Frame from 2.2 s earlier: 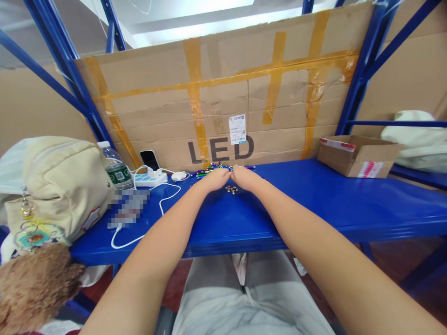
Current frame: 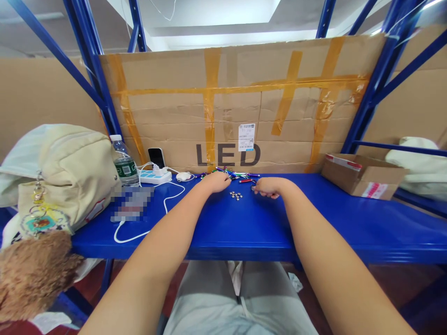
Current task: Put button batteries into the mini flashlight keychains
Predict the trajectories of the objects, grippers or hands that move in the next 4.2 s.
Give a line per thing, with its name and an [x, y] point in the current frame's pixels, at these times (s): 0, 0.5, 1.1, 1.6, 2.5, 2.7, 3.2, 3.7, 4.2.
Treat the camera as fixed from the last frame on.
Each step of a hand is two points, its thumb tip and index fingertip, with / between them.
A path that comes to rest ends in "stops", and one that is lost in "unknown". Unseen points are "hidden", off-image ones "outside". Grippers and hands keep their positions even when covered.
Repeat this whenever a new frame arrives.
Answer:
dark mini flashlight keychain: [254, 189] [268, 190] hidden hidden hidden hidden hidden hidden hidden
green mini flashlight keychain: hidden hidden [237, 176] [240, 175] [237, 175] [236, 174] [236, 178] [253, 186] [253, 189]
left hand: [230, 181]/[227, 187] [230, 184]/[226, 190] [237, 178]/[240, 177] [238, 180]/[235, 180] [239, 177]/[237, 179] [237, 172]/[236, 181] [235, 184]/[232, 189] [230, 195]/[229, 195] [227, 196]/[226, 194]
right hand: [254, 192]/[256, 195] [272, 192]/[276, 194] [242, 176]/[241, 181] [240, 178]/[244, 180] [237, 176]/[238, 178] [237, 173]/[238, 176] [237, 179]/[239, 184] [252, 195]/[255, 193] [253, 175]/[252, 178]

